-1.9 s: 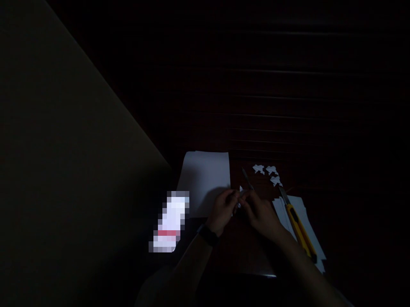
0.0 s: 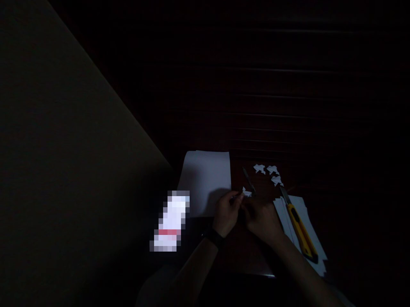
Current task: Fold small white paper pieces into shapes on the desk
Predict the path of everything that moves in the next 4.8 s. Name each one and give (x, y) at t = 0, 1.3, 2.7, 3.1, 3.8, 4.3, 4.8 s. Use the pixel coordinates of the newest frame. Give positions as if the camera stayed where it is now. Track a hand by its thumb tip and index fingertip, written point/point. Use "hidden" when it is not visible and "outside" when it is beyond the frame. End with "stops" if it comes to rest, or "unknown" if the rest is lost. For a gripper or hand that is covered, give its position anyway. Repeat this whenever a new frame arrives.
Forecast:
small white folded paper piece: (245, 194) (240, 197) (243, 204) (245, 206) (239, 197) (239, 198) (241, 200)
left hand: (243, 195)/(244, 195) (239, 194)/(242, 201) (246, 210)/(242, 194) (245, 210)/(241, 193) (235, 193)/(233, 190) (236, 193)/(237, 189) (237, 194)/(240, 189)
right hand: (246, 207)/(242, 206) (245, 206)/(239, 201) (256, 196)/(255, 188) (250, 202)/(248, 193) (244, 201)/(243, 195) (245, 204)/(242, 194) (248, 201)/(244, 196)

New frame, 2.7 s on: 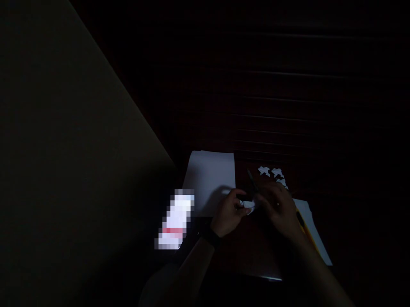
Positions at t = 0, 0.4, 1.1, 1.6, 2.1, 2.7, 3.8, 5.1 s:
small white folded paper piece: (249, 205) (251, 206) (244, 198) (244, 199) (246, 201) (247, 202) (249, 202) (258, 222)
left hand: (251, 210)/(247, 195) (250, 210)/(246, 194) (240, 193)/(238, 190) (241, 194)/(242, 189) (242, 194)/(245, 190) (244, 196)/(247, 193) (246, 197)/(249, 194) (256, 217)/(255, 210)
right hand: (261, 197)/(260, 189) (255, 203)/(253, 194) (249, 201)/(248, 195) (250, 205)/(247, 195) (253, 202)/(249, 196) (254, 198)/(252, 197) (254, 198)/(254, 196) (259, 212)/(261, 211)

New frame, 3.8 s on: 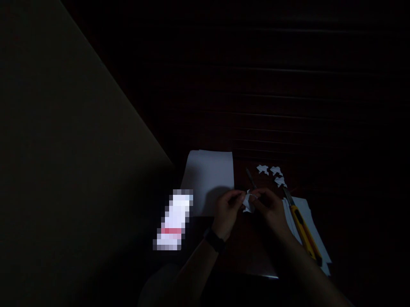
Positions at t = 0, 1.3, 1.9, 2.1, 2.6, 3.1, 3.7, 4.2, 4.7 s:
small white folded paper piece: (247, 201) (256, 221) (255, 215) stops
left hand: (244, 196)/(247, 193) (254, 216)/(253, 209) (253, 210)/(252, 207) (253, 208)/(251, 206) (252, 208)/(251, 205) (253, 208)/(252, 204) (252, 209)/(252, 207) stops
right hand: (253, 197)/(252, 195) (257, 211)/(259, 210) (256, 203)/(255, 201) (256, 203)/(254, 201) (257, 203)/(256, 203) (259, 203)/(257, 203) (257, 204)/(257, 205) stops

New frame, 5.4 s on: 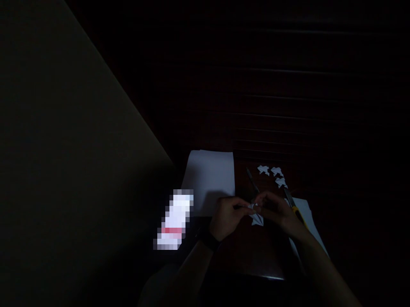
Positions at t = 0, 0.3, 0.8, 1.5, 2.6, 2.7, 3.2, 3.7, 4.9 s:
small white folded paper piece: (256, 215) (256, 216) (257, 216) (249, 204) (253, 201) (253, 201) (254, 201) (258, 212) (260, 226)
left hand: (253, 210)/(252, 208) (254, 210)/(252, 209) (256, 214)/(253, 211) (251, 210)/(250, 207) (247, 210)/(252, 201) (248, 212)/(253, 202) (248, 212)/(252, 203) (255, 209)/(253, 206) (261, 221)/(259, 222)
right hand: (257, 207)/(258, 205) (258, 209)/(258, 205) (262, 200)/(262, 207) (283, 193)/(280, 207) (258, 209)/(254, 207) (259, 208)/(256, 208) (259, 209)/(257, 210) (265, 204)/(259, 202) (259, 216)/(263, 224)

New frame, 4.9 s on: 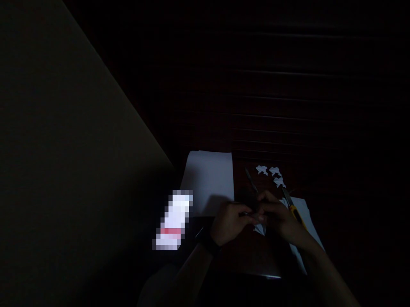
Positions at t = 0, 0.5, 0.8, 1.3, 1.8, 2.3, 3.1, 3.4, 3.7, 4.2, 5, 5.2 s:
small white folded paper piece: (259, 224) (248, 200) (249, 201) (250, 201) (248, 201) (246, 201) (246, 201) (245, 202) (246, 203) (252, 208) (252, 213) (250, 207)
left hand: (259, 219)/(258, 221) (249, 203)/(248, 201) (250, 205)/(249, 202) (249, 205)/(250, 202) (247, 203)/(247, 201) (248, 206)/(247, 202) (248, 208)/(247, 205) (246, 208)/(246, 206) (247, 208)/(247, 206) (249, 205)/(251, 207) (250, 210)/(251, 213) (248, 203)/(250, 207)
right hand: (257, 214)/(261, 222) (256, 201)/(251, 205) (256, 202)/(250, 206) (256, 204)/(248, 202) (257, 208)/(248, 195) (255, 208)/(245, 198) (255, 209)/(245, 201) (253, 208)/(245, 202) (253, 206)/(246, 204) (257, 204)/(253, 204) stops

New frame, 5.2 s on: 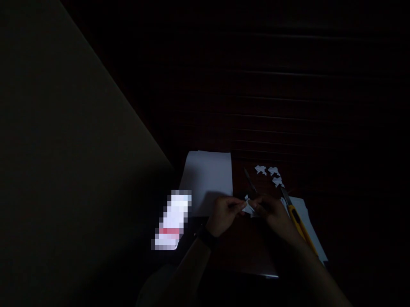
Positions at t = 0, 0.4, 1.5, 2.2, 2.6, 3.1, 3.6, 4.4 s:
small white folded paper piece: (249, 206) (247, 204) (245, 208) (250, 296) outside outside outside outside
left hand: (246, 203)/(249, 206) (246, 203)/(248, 207) (242, 208)/(243, 207) outside/(248, 291) outside outside outside outside
right hand: (255, 202)/(253, 207) (253, 202)/(251, 206) (258, 201)/(253, 198) outside/(257, 277) outside outside outside outside

